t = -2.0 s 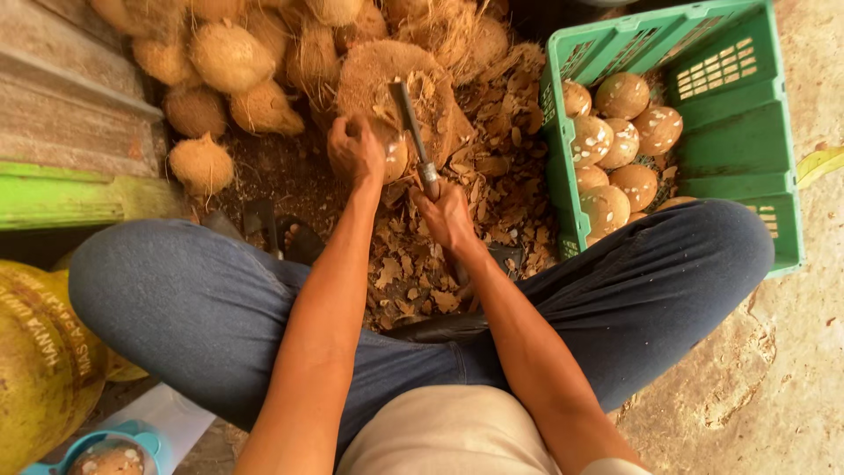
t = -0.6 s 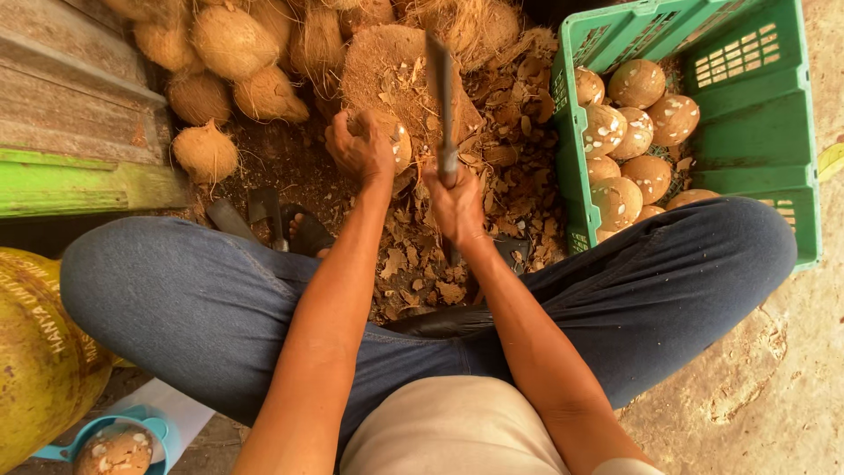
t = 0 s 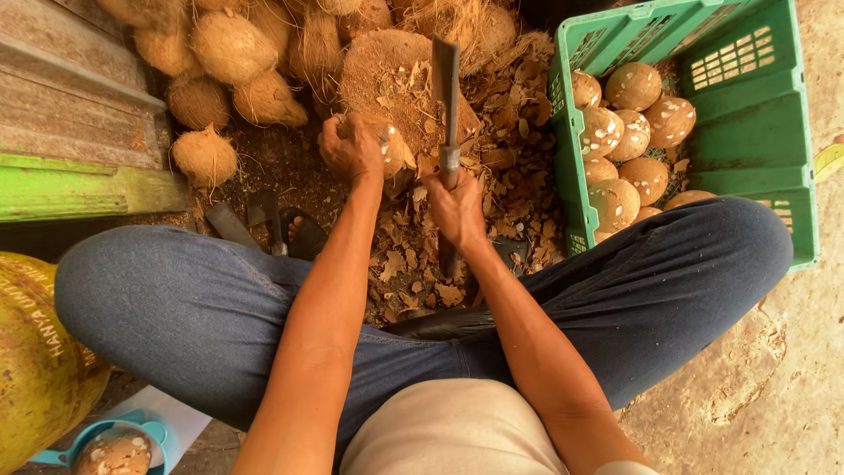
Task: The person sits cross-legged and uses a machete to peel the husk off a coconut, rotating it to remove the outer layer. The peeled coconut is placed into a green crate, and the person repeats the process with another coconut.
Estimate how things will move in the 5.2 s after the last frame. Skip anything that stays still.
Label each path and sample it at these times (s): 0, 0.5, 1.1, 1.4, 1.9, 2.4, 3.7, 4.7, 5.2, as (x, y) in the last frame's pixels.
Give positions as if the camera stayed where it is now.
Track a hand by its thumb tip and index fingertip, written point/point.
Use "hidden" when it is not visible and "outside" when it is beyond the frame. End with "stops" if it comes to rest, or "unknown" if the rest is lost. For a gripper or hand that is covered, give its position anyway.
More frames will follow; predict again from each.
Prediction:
machete with dark handle: (450, 148) (462, 138) (478, 135) (446, 137) (431, 155) (438, 145) (429, 162) (436, 149) (438, 138)
tan coconut with white nicks: (373, 145) (377, 142) (381, 141) (378, 136) (373, 131) (379, 125) (378, 132) stops
left hand: (352, 115)/(347, 119) (362, 105)/(349, 108) (362, 96)/(365, 116) (358, 98)/(362, 118) (371, 92)/(356, 106) (361, 85)/(368, 100) (368, 85)/(355, 99) (368, 88)/(353, 98) (353, 92)/(366, 111)
right hand: (423, 178)/(433, 197) (442, 164)/(457, 183) (437, 160)/(443, 185) (424, 169)/(436, 191) (421, 186)/(429, 199) (421, 171)/(434, 189) (419, 185)/(452, 182) (424, 170)/(436, 180) (422, 161)/(432, 182)

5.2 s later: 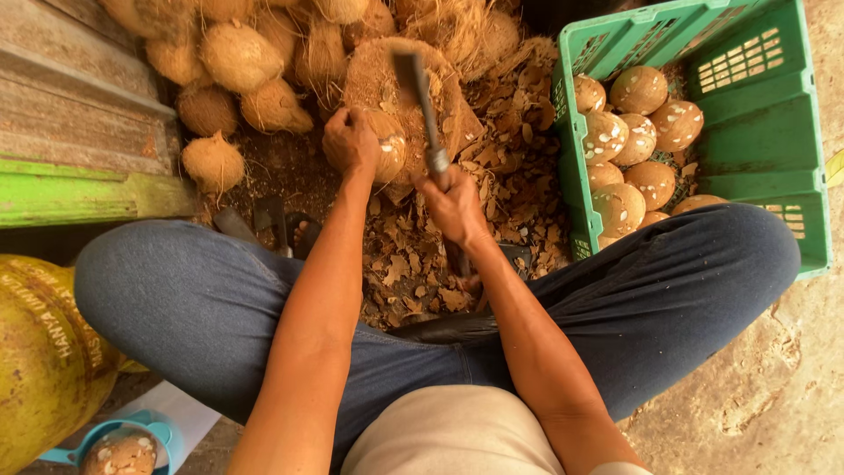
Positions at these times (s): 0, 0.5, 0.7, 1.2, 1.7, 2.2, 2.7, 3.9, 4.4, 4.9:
machete with dark handle: (435, 153) (457, 138) (423, 168) (429, 172) (442, 157) (431, 178) (424, 168) (442, 154) (438, 164) (433, 165)
left hand: (352, 108)/(365, 126) (352, 111)/(364, 129) (357, 111)/(366, 122) (379, 107)/(366, 125) (366, 111)/(367, 127) (368, 109)/(365, 117) (359, 114)/(360, 127) (382, 118)/(342, 122) (392, 112)/(368, 117) (366, 107)/(374, 127)
right hand: (419, 176)/(430, 197) (427, 168)/(432, 190) (411, 182)/(425, 203) (416, 193)/(426, 206) (424, 180)/(438, 199) (418, 194)/(426, 211) (424, 190)/(431, 204) (423, 177)/(436, 185) (425, 185)/(435, 191) (421, 184)/(430, 202)

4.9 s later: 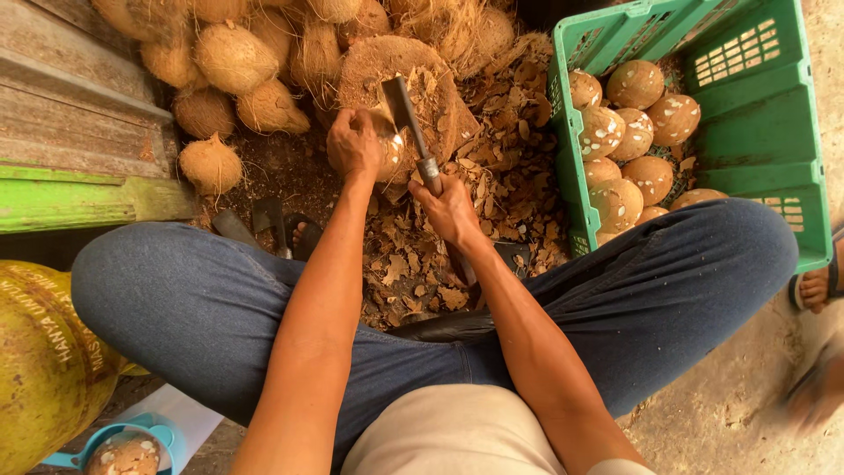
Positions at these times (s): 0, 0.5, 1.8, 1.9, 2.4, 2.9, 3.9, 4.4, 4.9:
machete with dark handle: (426, 164) (429, 155) (429, 171) (425, 167) (420, 172) (434, 153) (437, 152) (425, 166) (409, 165)
left hand: (359, 106)/(367, 126) (360, 106)/(365, 125) (362, 113)/(365, 127) (362, 110)/(362, 122) (359, 114)/(362, 125) (367, 104)/(340, 95) (364, 122)/(355, 115) (366, 104)/(345, 107) (350, 102)/(347, 116)

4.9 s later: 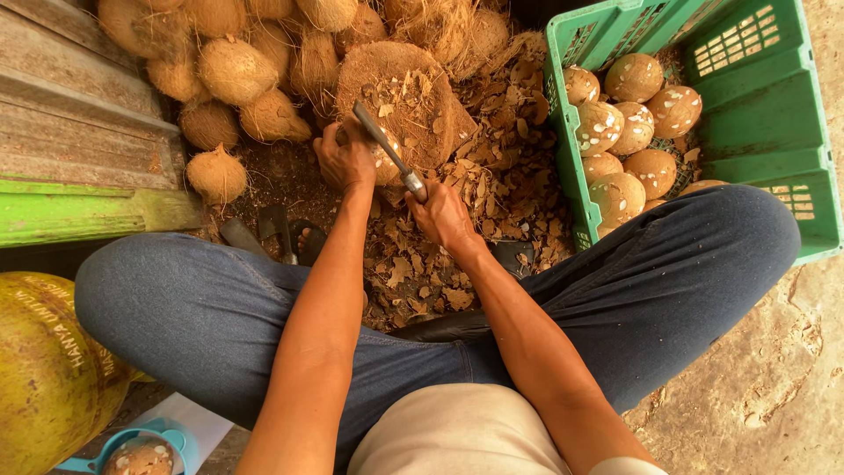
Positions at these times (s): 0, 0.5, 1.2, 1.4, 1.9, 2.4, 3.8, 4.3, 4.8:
machete with dark handle: (409, 177) (410, 186) (440, 170) (449, 165) (435, 169) (438, 175) (417, 182) (439, 157) (443, 140)
tan coconut with white nicks: (368, 153) (374, 159) (373, 160) (383, 158) (393, 154) (382, 157) (363, 162) (365, 155) (374, 158)
left hand: (349, 118)/(347, 132) (359, 123)/(355, 137) (373, 125)/(355, 130) (374, 131)/(359, 123) (378, 122)/(375, 131) (364, 116)/(360, 125) (350, 131)/(331, 148) (358, 114)/(353, 130) (359, 121)/(365, 138)
right hand: (414, 196)/(417, 210) (424, 198)/(423, 201) (423, 193)/(433, 204) (431, 194)/(440, 202) (430, 187)/(441, 206) (427, 202)/(440, 209) (408, 204)/(415, 208) (430, 180)/(436, 187) (422, 168)/(428, 186)

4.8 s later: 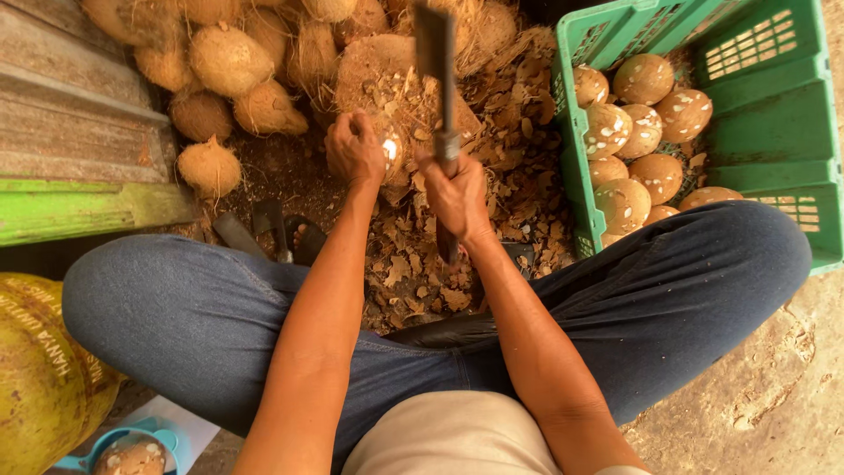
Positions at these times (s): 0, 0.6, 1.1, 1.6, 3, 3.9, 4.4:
machete with dark handle: (446, 135) (423, 166) (419, 173) (439, 146) (421, 166) (426, 164) (430, 171)
left hand: (358, 110)/(363, 127) (364, 121)/(369, 130) (362, 114)/(368, 123) (366, 115)/(358, 119) (358, 117)/(352, 126) (356, 105)/(350, 118) (364, 109)/(360, 119)
right hand: (423, 163)/(428, 182) (411, 188)/(422, 202) (410, 193)/(416, 204) (419, 168)/(431, 185) (410, 187)/(418, 200) (416, 184)/(427, 199) (423, 197)/(430, 204)

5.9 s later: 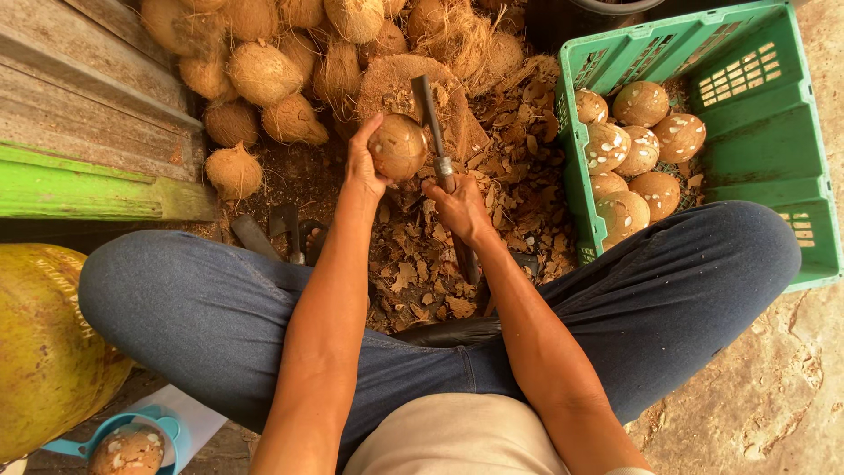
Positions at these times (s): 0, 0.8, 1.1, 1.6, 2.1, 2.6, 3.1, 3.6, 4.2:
machete with dark handle: (442, 165) (446, 146) (411, 102) (411, 102) (411, 102) (411, 102) (411, 102) (411, 102) hidden
tan coconut with white nicks: (397, 146) (372, 131) (392, 135) (415, 108) (413, 110) (406, 122) (401, 133) (398, 144) hidden
tan coconut with white nicks: (128, 451) (128, 451) (128, 451) (128, 451) (115, 438) outside (105, 468) outside (423, 88)
left hand: (377, 115)/(378, 119) (339, 101)/(361, 117) (356, 110)/(372, 123) (225, 336)/(165, 330) (159, 430)/(68, 451) (114, 455)/outside (134, 447)/outside outside (420, 138)/(360, 84)
right hand: (427, 188)/(437, 196) (447, 171)/(464, 115) (394, 176)/(429, 93) (403, 139)/(437, 77) (404, 142)/(433, 79) (391, 152)/(426, 86) (387, 162)/(418, 97) (381, 178)/(415, 109) (360, 206)/(393, 137)

